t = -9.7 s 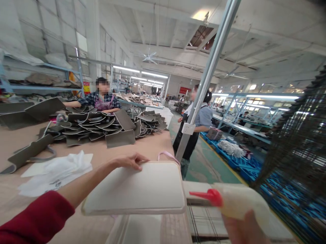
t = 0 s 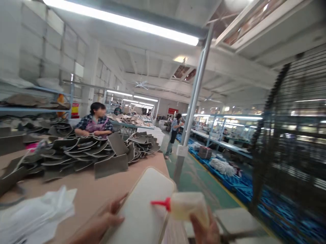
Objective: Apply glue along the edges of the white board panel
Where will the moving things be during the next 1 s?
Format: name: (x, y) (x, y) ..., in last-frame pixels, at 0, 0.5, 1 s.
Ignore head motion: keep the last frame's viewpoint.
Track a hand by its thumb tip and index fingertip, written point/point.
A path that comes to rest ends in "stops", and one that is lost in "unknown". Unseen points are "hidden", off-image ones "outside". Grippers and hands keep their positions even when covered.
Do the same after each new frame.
white rounded board panel: (143, 211) (143, 209) (128, 241)
glue bottle with red nozzle: (186, 206) (180, 212) (177, 221)
left hand: (125, 216)/(135, 192) (123, 218)/(135, 195) (118, 226)/(135, 192)
right hand: (193, 211)/(197, 199) (187, 213)/(192, 201) (181, 226)/(190, 208)

